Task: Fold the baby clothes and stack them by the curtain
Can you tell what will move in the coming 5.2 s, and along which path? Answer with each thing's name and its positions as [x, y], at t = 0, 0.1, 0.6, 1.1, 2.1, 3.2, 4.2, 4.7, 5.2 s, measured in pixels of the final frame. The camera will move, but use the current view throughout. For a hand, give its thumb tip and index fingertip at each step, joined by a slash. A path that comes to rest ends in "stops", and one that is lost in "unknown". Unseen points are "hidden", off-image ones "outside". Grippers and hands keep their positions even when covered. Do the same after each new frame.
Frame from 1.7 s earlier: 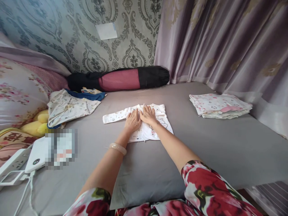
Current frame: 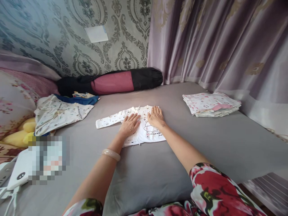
left hand: [140, 122]/[140, 116] [139, 122]/[140, 116] [140, 122]/[140, 116] [140, 122]/[140, 116] [103, 119]/[100, 117] [102, 101]/[99, 97] [132, 114]/[132, 107] [136, 114]/[132, 111] [140, 115]/[138, 109]
right hand: [148, 113]/[153, 107] [149, 113]/[153, 108] [152, 113]/[158, 107] [143, 112]/[145, 107] [128, 116]/[131, 110] [119, 118]/[122, 112] [145, 108]/[143, 108] unknown

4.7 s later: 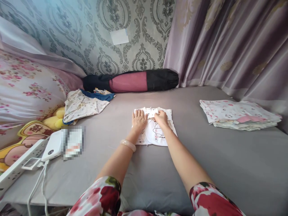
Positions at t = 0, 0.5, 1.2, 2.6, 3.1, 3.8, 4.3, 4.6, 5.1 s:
left hand: [147, 115]/[143, 111] [150, 116]/[149, 110] [148, 115]/[144, 110] [136, 117]/[133, 116] [135, 121]/[134, 123] [134, 121]/[137, 117] [151, 119]/[151, 113] [150, 117]/[146, 110] [150, 118]/[147, 112]

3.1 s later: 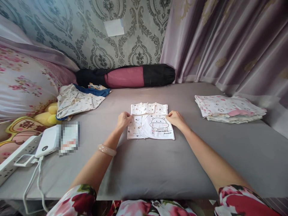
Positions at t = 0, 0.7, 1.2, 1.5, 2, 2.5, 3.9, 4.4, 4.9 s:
left hand: [132, 116]/[131, 118] [131, 116]/[134, 112] [148, 114]/[148, 108] [147, 111]/[143, 105] [147, 113]/[143, 107] [146, 119]/[144, 111] [146, 139]/[148, 137] [146, 136]/[146, 137] [149, 137]/[150, 128]
right hand: [167, 117]/[168, 117] [164, 113]/[163, 112] [150, 116]/[148, 110] [151, 114]/[150, 109] [152, 114]/[151, 109] unknown

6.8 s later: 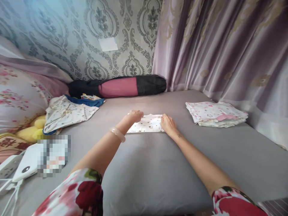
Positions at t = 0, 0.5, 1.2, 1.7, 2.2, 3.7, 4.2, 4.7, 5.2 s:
left hand: [139, 118]/[142, 119] [138, 117]/[141, 117] [128, 117]/[129, 114] [129, 117]/[129, 113] [132, 117]/[132, 114] [136, 122]/[133, 117] [133, 121]/[130, 117] [130, 123]/[128, 118] [132, 120]/[130, 115]
right hand: [162, 118]/[162, 119] [162, 116]/[161, 116] [163, 117]/[163, 116] [140, 122]/[140, 117] [141, 120]/[141, 116] [151, 122]/[154, 116] [155, 121]/[157, 115] [157, 121]/[161, 115] [153, 120]/[156, 114]

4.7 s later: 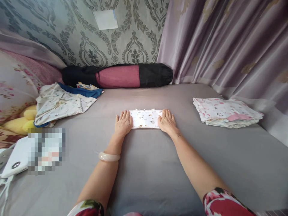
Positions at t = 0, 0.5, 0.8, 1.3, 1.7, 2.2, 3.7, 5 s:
left hand: [131, 118]/[128, 112] [133, 115]/[131, 109] [139, 118]/[136, 112] [142, 118]/[140, 112] [143, 117]/[141, 112] [114, 108]/[122, 108] [106, 116]/[111, 112] [139, 117]/[139, 116]
right hand: [160, 117]/[164, 110] [156, 116]/[159, 109] [152, 117]/[156, 111] [149, 117]/[152, 111] [149, 118]/[150, 111] [138, 118]/[140, 112] [124, 119]/[128, 111] [144, 119]/[142, 113]

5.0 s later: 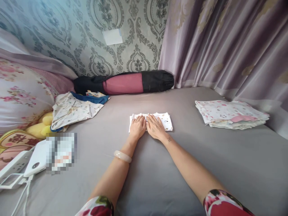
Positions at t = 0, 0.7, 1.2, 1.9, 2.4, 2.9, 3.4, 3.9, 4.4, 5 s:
white printed baby shirt: [150, 122] [150, 122] [150, 122] [150, 122] [150, 122] [150, 122] [150, 123] [150, 122] [150, 120] [148, 112]
left hand: [144, 121]/[143, 119] [148, 119]/[148, 117] [145, 121]/[143, 115] [142, 121]/[140, 116] [148, 122]/[147, 117] [145, 121]/[142, 115] [136, 116]/[137, 115] [135, 117]/[136, 115] [133, 113]/[135, 112] [129, 109]/[133, 108]
right hand: [148, 123]/[146, 116] [151, 122]/[151, 116] [154, 120]/[157, 114] [157, 120]/[159, 114] [150, 123]/[149, 116] [156, 120]/[158, 114] [162, 115]/[159, 115] [161, 117]/[160, 115] [166, 114]/[163, 113] [167, 109]/[163, 109]

